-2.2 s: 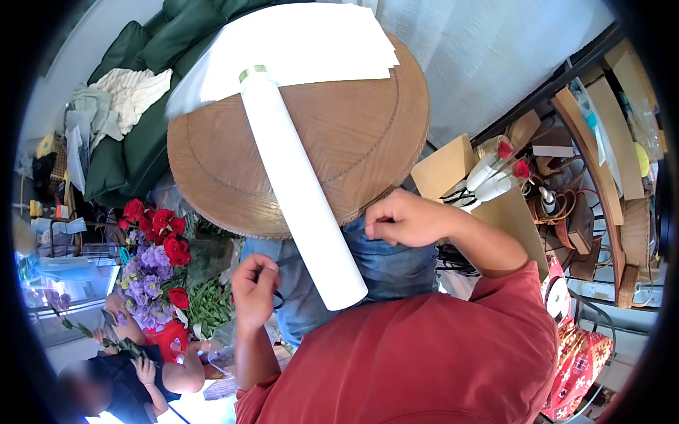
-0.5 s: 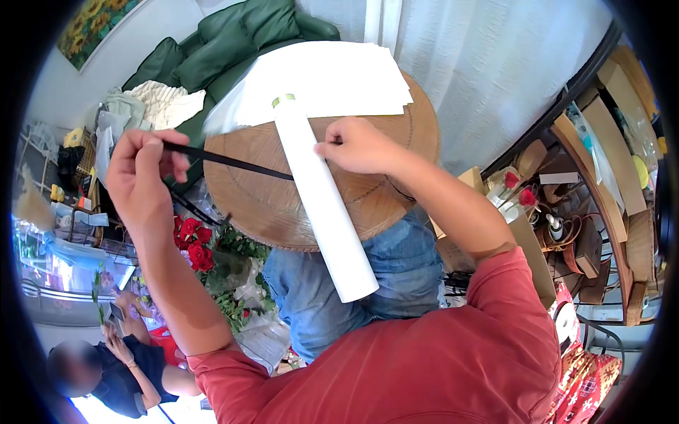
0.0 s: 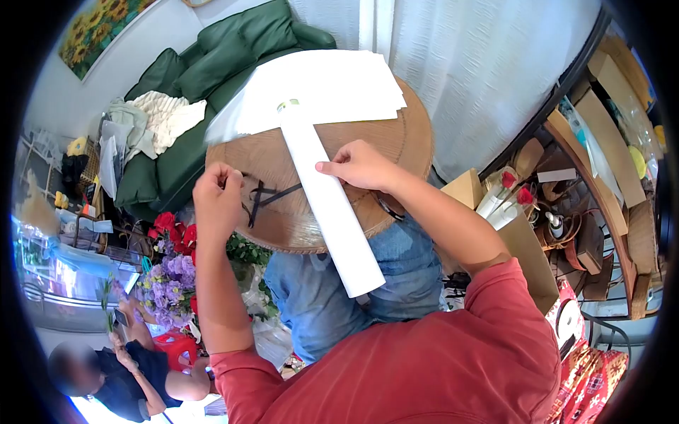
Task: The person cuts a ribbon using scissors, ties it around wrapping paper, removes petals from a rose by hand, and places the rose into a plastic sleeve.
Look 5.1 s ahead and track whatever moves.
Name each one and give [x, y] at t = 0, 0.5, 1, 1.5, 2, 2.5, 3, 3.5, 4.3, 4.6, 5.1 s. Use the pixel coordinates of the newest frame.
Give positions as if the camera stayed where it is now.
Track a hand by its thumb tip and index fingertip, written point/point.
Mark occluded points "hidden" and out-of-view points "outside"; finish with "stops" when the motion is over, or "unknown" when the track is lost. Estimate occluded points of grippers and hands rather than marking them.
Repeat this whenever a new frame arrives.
white paper wrap with clear sleeve: [326, 198] [326, 198] [326, 198] [326, 198] [326, 198] [326, 198] [326, 198] [324, 202] [320, 213] [326, 207] [326, 207]
black ribbon: [278, 194] [278, 190] [278, 190] [278, 190] [278, 190] [278, 190] [339, 171] [336, 168] [340, 186] [342, 177] [293, 197]
green spray can with picture label and pink-topped cap: [287, 105] [287, 105] [287, 105] [287, 105] [287, 105] [287, 105] [287, 105] [284, 106] [305, 109] stops
left hand: [233, 172]/[234, 181] [345, 270]/[352, 263] [345, 248]/[352, 242] [345, 247]/[352, 241] [346, 246]/[352, 240] [309, 284]/[314, 281] [286, 190]/[286, 185] [301, 179]/[304, 181] [303, 190]/[301, 181] [293, 191]/[293, 185] [221, 184]/[223, 179]
right hand: [318, 169]/[337, 174] [317, 173]/[339, 172] [316, 174]/[341, 172] [315, 175]/[341, 171] [317, 175]/[342, 171] [334, 169]/[346, 163] [359, 161]/[369, 163] [322, 178]/[338, 176] [321, 198]/[339, 203] [336, 185]/[353, 195] [392, 162]/[402, 159]

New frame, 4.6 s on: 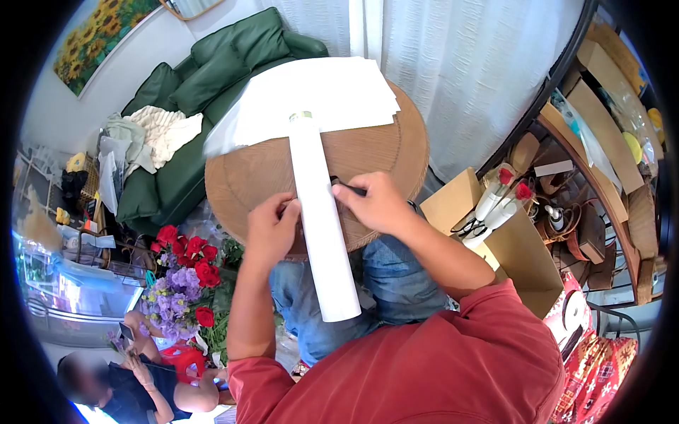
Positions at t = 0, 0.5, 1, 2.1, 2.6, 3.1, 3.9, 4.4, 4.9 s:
black ribbon: [341, 183] [293, 205] [295, 199] [279, 123] [290, 162] [290, 166] [337, 165] [319, 191] [322, 192]
left hand: [293, 200]/[293, 193] [222, 195]/[224, 190] [180, 170]/[183, 160] [239, 62]/[248, 55] [277, 110]/[285, 107] [247, 87]/[245, 78] [162, 140]/[167, 127] [232, 214]/[226, 208] [293, 204]/[296, 191]
right hand: [335, 191]/[352, 200] [389, 165]/[398, 162] [405, 62]/[406, 97] [252, 37]/[251, 79] [251, 42]/[258, 76] [256, 70]/[256, 83] [395, 93]/[392, 121] [360, 196]/[362, 191] [334, 202]/[330, 192]

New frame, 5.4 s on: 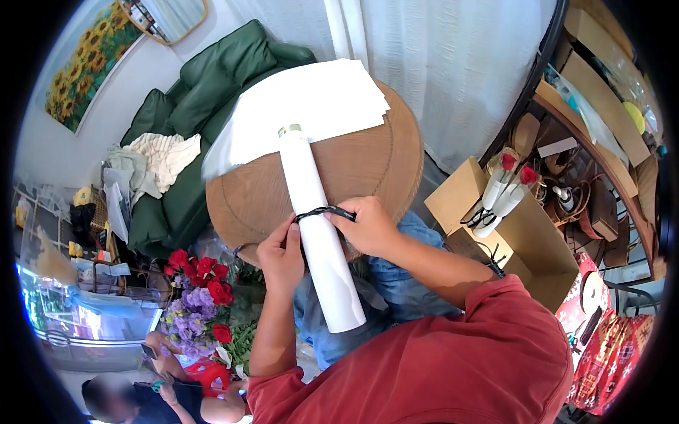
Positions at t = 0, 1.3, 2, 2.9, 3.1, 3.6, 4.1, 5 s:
left hand: [294, 225]/[294, 215] [291, 226]/[291, 216] [301, 219]/[302, 216] [293, 213]/[291, 219] [288, 218]/[285, 226] [273, 232]/[270, 241] [267, 240]/[264, 252] [306, 166]/[299, 167]
right hand: [331, 219]/[335, 221] [336, 215]/[341, 205] [337, 213]/[334, 206] [336, 202]/[334, 206] [337, 204]/[336, 210] [360, 196]/[367, 198] [375, 192]/[381, 197] [337, 303]/[335, 271]

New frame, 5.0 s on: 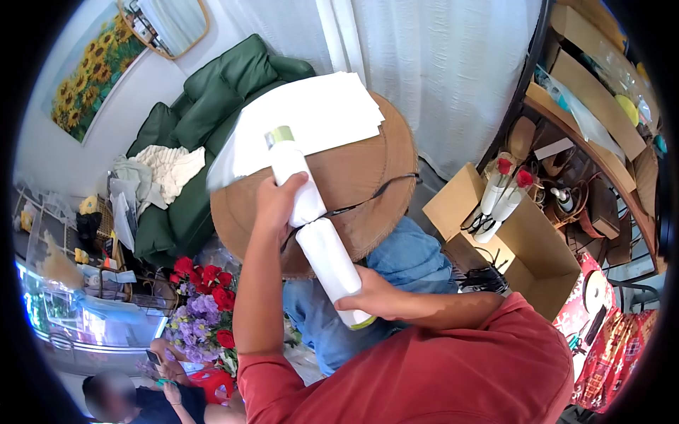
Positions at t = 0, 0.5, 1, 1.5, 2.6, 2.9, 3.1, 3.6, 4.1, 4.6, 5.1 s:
white paper wrap with clear sleeve: [314, 228] [252, 151] [263, 156] [262, 158] [264, 153] [266, 160] [270, 166] [264, 164] [271, 158] [255, 152] [240, 134]
black ribbon: [324, 216] [302, 179] [309, 181] [310, 181] [313, 177] [310, 180] [309, 179] [305, 181] [309, 177] [293, 170] [279, 150]
green spray can with picture label and pink-topped cap: [279, 136] [175, 64] [188, 77] [194, 81] [194, 79] [190, 81] [185, 83] [185, 84] [179, 62] [145, 45] [122, 9]
left hand: [304, 177]/[298, 178] [262, 129]/[240, 96] [274, 135]/[253, 108] [280, 140]/[255, 110] [281, 139]/[257, 110] [277, 137]/[253, 109] [275, 137]/[250, 107] unknown
right hand: [334, 306]/[333, 276] [302, 235]/[293, 199] [307, 231]/[299, 203] [307, 230]/[298, 200] [271, 210]/[272, 171] [286, 222]/[286, 186] [299, 230]/[293, 194] [280, 211]/[279, 180] [307, 235]/[302, 198] [297, 231]/[291, 191] [287, 221]/[280, 177]

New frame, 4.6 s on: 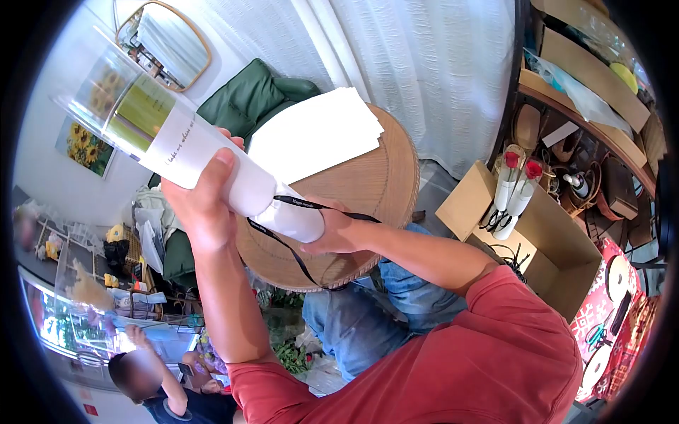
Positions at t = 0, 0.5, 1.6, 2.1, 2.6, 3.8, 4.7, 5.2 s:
white paper wrap with clear sleeve: [246, 188] [230, 177] [214, 163] [201, 156] [203, 157] [195, 148] [121, 153] [133, 157]
black ribbon: [280, 198] [264, 185] [249, 169] [233, 160] [230, 158] [217, 150] [124, 144] [147, 255]
green spray can with white-topped cap: hidden hidden [329, 241] [330, 241] [333, 243] [333, 241] [302, 214] [357, 146]
green spray can with picture label and pink-topped cap: [142, 113] [113, 86] [102, 68] [92, 57] [89, 55] [74, 47] [147, 92] [181, 113]
left hand: [222, 152]/[205, 124] [197, 129]/[181, 100] [180, 103]/[175, 87] [163, 88]/[166, 77] [160, 83]/[164, 75] [141, 76]/[146, 65] [39, 117]/[56, 90] [149, 165]/[137, 119]
right hand: [304, 247]/[297, 211] [292, 239]/[283, 200] [286, 237]/[273, 202] [281, 236]/[271, 189] [279, 238]/[272, 187] [277, 231]/[269, 179] [303, 249]/[296, 199] [337, 161]/[353, 131]

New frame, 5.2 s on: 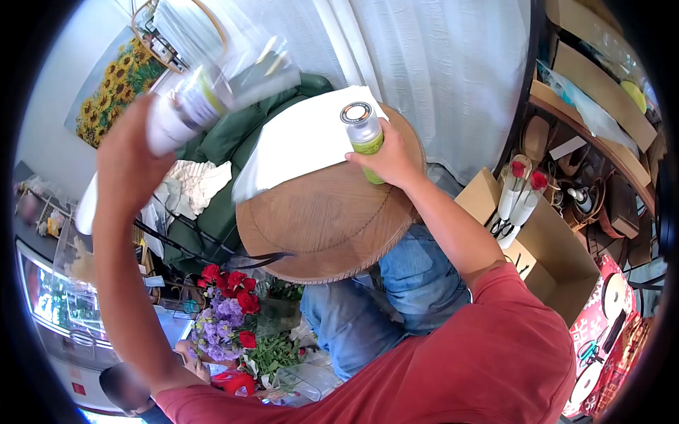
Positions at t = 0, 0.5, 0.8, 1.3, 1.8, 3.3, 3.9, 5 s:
white paper wrap with clear sleeve: [149, 136] [192, 154] [199, 157] [187, 143] [107, 127] [333, 227] [330, 232] [313, 236]
black ribbon: [154, 233] [195, 165] [204, 171] [187, 153] [131, 184] [328, 212] [327, 216] [309, 214]
green spray can with picture label and pink-topped cap: [198, 98] [271, 191] [272, 194] [284, 198] [268, 189] [401, 112] [401, 118] [401, 118]
left hand: [162, 146]/[154, 99] [246, 173]/[246, 169] [250, 177]/[248, 174] [230, 161]/[232, 157] [107, 127]/[124, 104] [310, 200]/[285, 194] [309, 212]/[303, 202] [304, 217]/[284, 210]
right hand: [347, 156]/[364, 128] [338, 212]/[346, 175] [342, 211]/[345, 184] [340, 216]/[341, 192] [282, 219]/[288, 183] [397, 143]/[409, 122] [332, 222]/[335, 201] [331, 249]/[333, 232]

